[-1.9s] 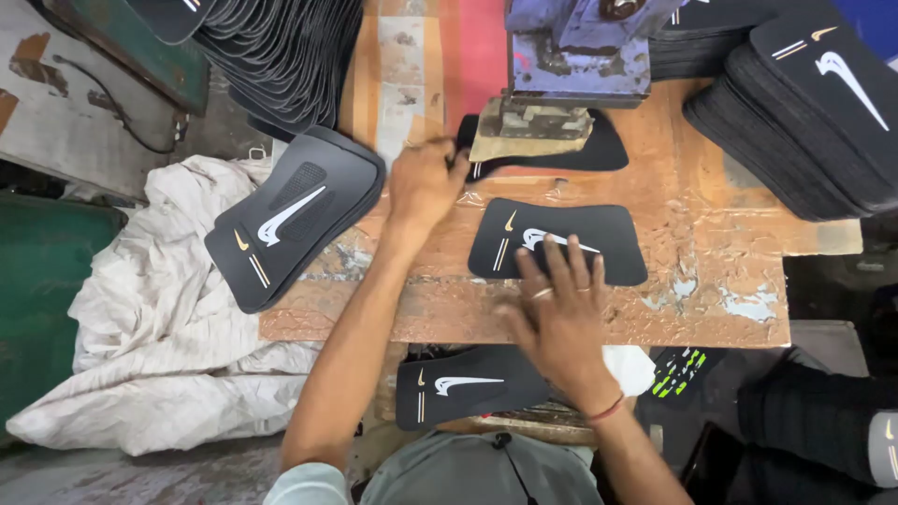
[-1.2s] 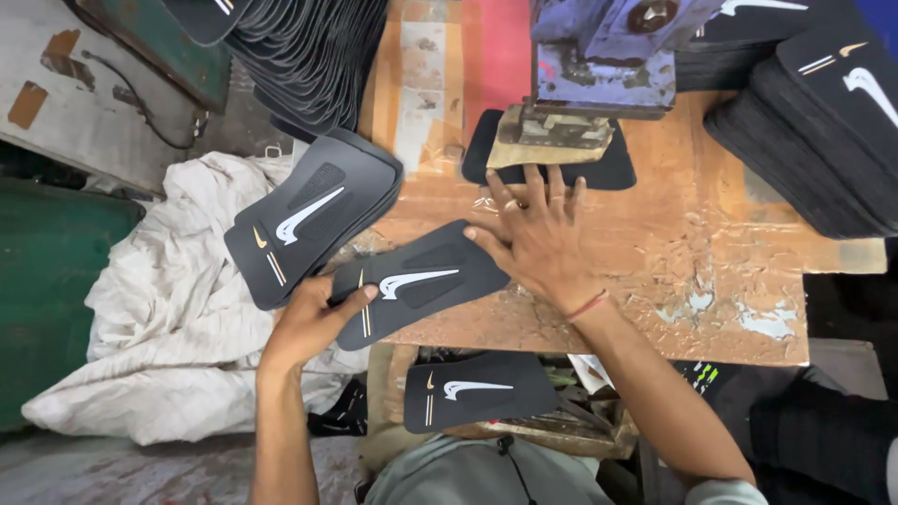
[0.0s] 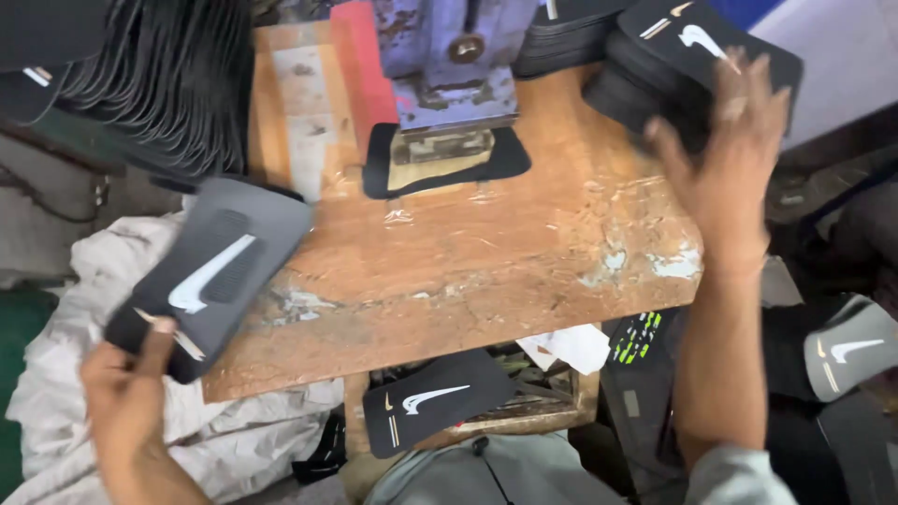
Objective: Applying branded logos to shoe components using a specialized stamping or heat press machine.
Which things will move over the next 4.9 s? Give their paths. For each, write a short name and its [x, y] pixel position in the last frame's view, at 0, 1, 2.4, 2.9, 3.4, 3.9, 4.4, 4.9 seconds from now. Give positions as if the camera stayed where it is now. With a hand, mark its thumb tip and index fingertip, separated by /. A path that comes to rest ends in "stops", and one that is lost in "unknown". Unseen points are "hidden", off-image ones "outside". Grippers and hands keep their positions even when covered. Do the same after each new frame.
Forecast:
black shoe upper with white logo: [210, 276] [187, 271] [187, 271] [187, 271] [187, 271] hidden hidden hidden
black shoe upper with white logo: [446, 160] [446, 160] [340, 314] [336, 300] [337, 299] [189, 295] [187, 286] [187, 286]
black shoe upper with white logo: [709, 59] [470, 258] [429, 161] stops
black shoe upper with white logo: hidden hidden [646, 50] [648, 57] [649, 64] [650, 71] [493, 239] [494, 248]
left hand: [172, 326]/[166, 325] [344, 276]/[332, 256] [292, 326]/[296, 321] [219, 297]/[268, 320] [288, 317]/[289, 314] [144, 329]/[117, 306] [464, 383]/[454, 320] [422, 336]/[424, 314]
right hand: [656, 130]/[719, 64] [467, 284]/[471, 259] [384, 252]/[385, 187] [434, 296]/[422, 243] [452, 300]/[450, 257] [640, 101]/[655, 65] [481, 271]/[497, 249] [485, 281]/[495, 258]

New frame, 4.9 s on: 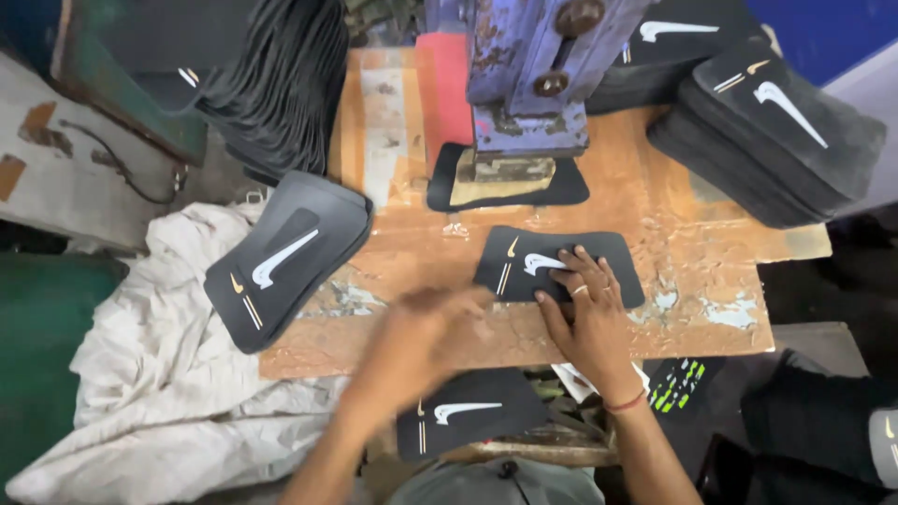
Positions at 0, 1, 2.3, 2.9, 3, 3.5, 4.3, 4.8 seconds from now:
black shoe upper with white logo: [508, 180] [510, 209] [119, 157] [146, 164] [149, 167] [156, 171] [180, 179] [277, 185]
black shoe upper with white logo: [560, 267] [577, 269] [515, 172] stops
left hand: [477, 335]/[484, 314] [445, 220]/[440, 209] [194, 162]/[168, 157] [206, 167]/[195, 164] [206, 174]/[189, 164] [206, 180]/[189, 169] [227, 193]/[197, 178] [261, 239]/[245, 205]
right hand: [542, 298]/[557, 277] [506, 351]/[522, 289] [501, 315]/[505, 273] [501, 313]/[507, 273] [501, 312]/[506, 272] [500, 311]/[507, 274] [501, 312]/[506, 274] [496, 317]/[503, 280]

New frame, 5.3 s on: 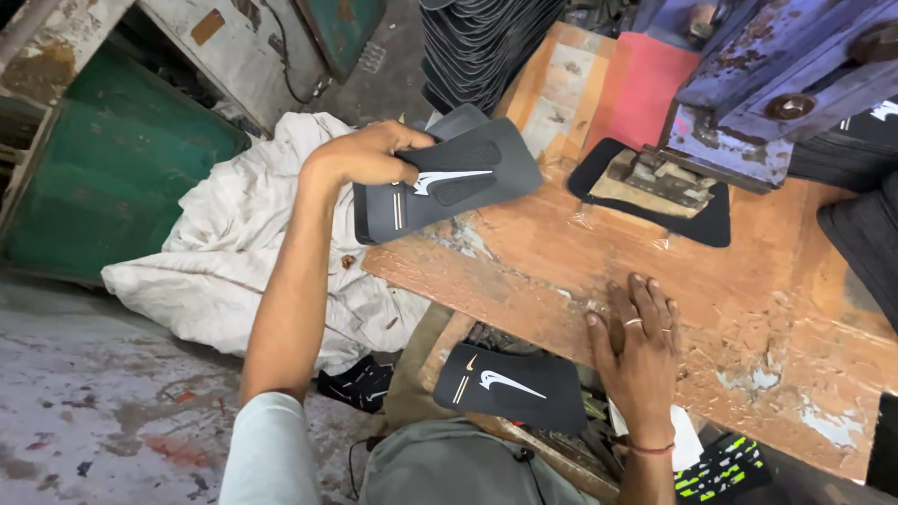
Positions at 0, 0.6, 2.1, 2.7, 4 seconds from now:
black shoe upper with white logo: [452, 178] [453, 177] [482, 178] [473, 164] [471, 164]
black shoe upper with white logo: hidden hidden outside outside [691, 298]
left hand: [412, 180]/[439, 161] [402, 287]/[397, 256] [477, 249]/[466, 162] [469, 213]/[435, 133] [570, 203]/[556, 159]
right hand: [592, 320]/[614, 291] outside/[895, 421] [695, 331]/[706, 320] outside [629, 321]/[640, 305]

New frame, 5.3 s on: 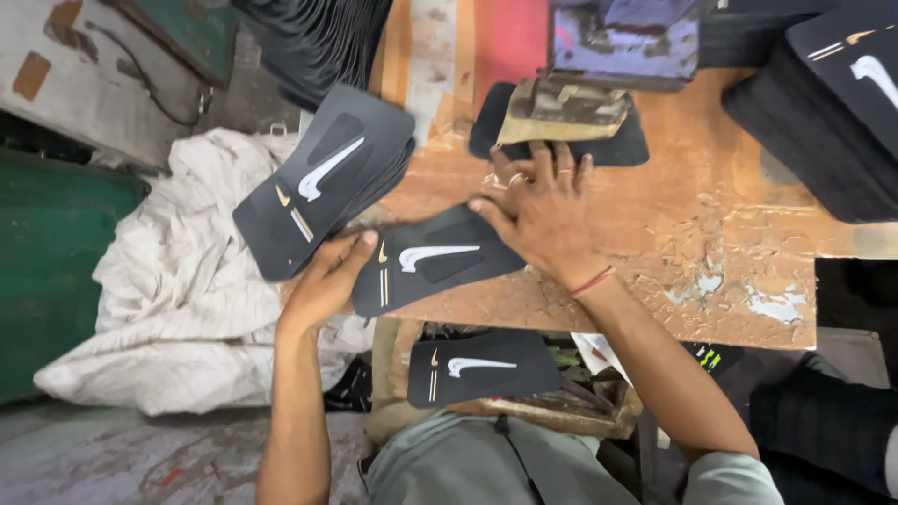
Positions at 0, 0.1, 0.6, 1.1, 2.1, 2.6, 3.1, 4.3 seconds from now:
black shoe upper with white logo: [438, 258] [438, 254] [437, 246] [331, 167] [319, 188] stops
black shoe upper with white logo: [558, 128] [557, 125] [557, 127] [557, 127] [557, 127] [557, 127] [567, 121] [437, 248]
black shoe upper with white logo: [859, 77] [859, 77] hidden hidden [590, 235] [599, 240] [591, 239] [550, 123]
left hand: [373, 238]/[391, 249] [362, 225]/[383, 249] [374, 235]/[391, 242] [286, 190]/[268, 155] [493, 413]/[480, 295] [552, 340]/[570, 268] [485, 127]/[475, 118] [389, 257]/[393, 256]
right hand: [476, 208]/[497, 152] [488, 208]/[504, 154] [543, 277]/[553, 234] [557, 286]/[567, 244] [560, 266]/[584, 227] [568, 272]/[592, 231] [559, 272]/[582, 232] [471, 214]/[488, 155]

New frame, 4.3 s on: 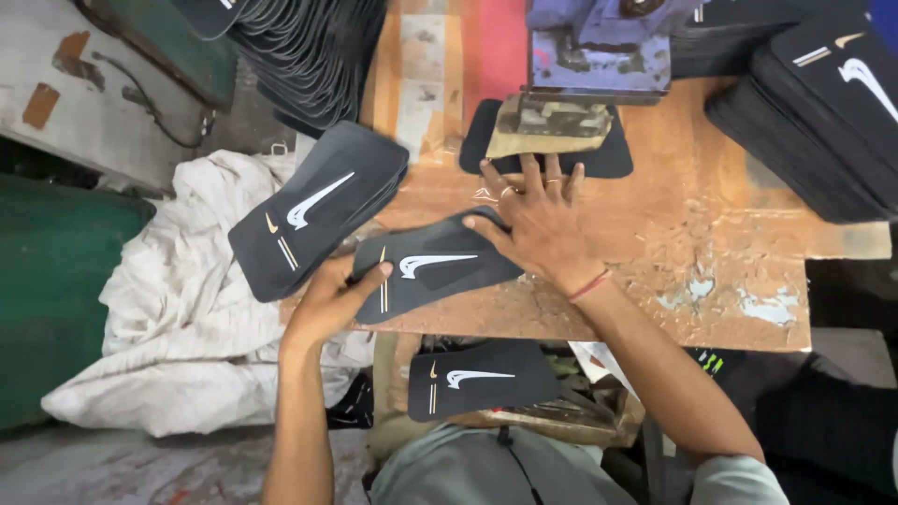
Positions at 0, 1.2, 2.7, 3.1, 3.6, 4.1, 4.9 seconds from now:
black shoe upper with white logo: [436, 265] [328, 214] stops
black shoe upper with white logo: [546, 142] [551, 147] [551, 147] [559, 140] [404, 272] [422, 279] [372, 259]
black shoe upper with white logo: [856, 87] [856, 87] [582, 247] [582, 253] [576, 206] [559, 150] [555, 148]
left hand: [390, 275]/[393, 274] [288, 247]/[267, 217] [442, 251]/[433, 222] [487, 146]/[471, 136] [348, 323]/[345, 317] [381, 293]/[383, 291] [323, 284]/[311, 302]
right hand: [470, 231]/[485, 174] [554, 305]/[565, 263] [550, 283]/[568, 254] [550, 288]/[568, 260] [508, 301]/[528, 230] [483, 228]/[503, 170] [611, 284]/[622, 234]

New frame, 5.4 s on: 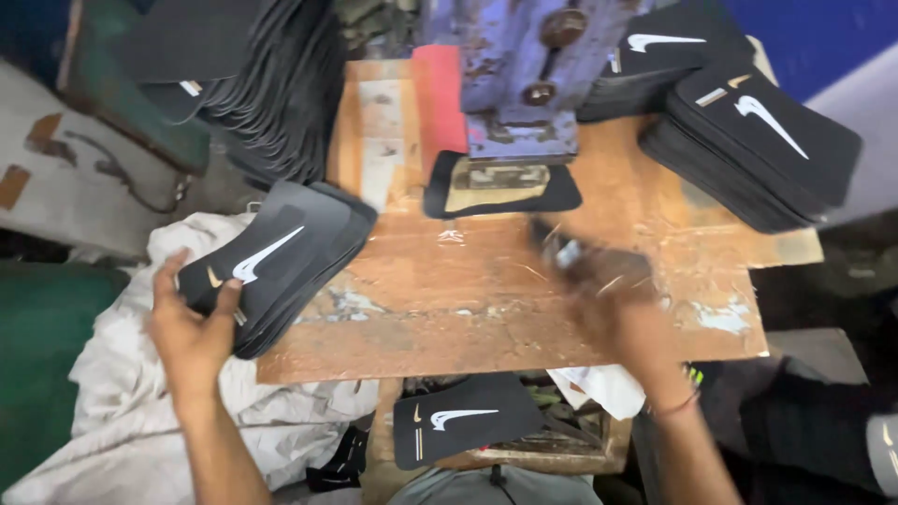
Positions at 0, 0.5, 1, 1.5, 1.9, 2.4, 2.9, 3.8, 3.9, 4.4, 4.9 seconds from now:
black shoe upper with white logo: [502, 187] [502, 187] [502, 187] [518, 172] [371, 331] [387, 331] [381, 314] [299, 260] [300, 255] [273, 272] [273, 272]
black shoe upper with white logo: [589, 267] [536, 275] [537, 274] [543, 274] [522, 221] [494, 194] [500, 189] [500, 189] [500, 189] [500, 189] [493, 185]
black shoe upper with white logo: [769, 126] [769, 126] [769, 126] [769, 126] [769, 126] [769, 126] [769, 126] [655, 199] [576, 274] [525, 282] [527, 278]
left hand: [233, 278]/[196, 256] [407, 293]/[395, 264] [401, 277]/[379, 244] [444, 185]/[433, 193] [318, 371]/[318, 355] [346, 341]/[345, 337] [337, 335]/[333, 331] [312, 312]/[261, 229] [314, 309]/[263, 224] [415, 300]/[396, 262] [422, 221]/[395, 188]
right hand: [584, 293]/[589, 256] [512, 311]/[521, 277] [512, 308]/[521, 276] [507, 322]/[516, 276] [474, 300]/[483, 239] [444, 275]/[451, 221] [502, 336]/[506, 289] [666, 250]/[668, 220] [570, 316]/[576, 276] [508, 311]/[519, 286] [510, 310]/[521, 285]

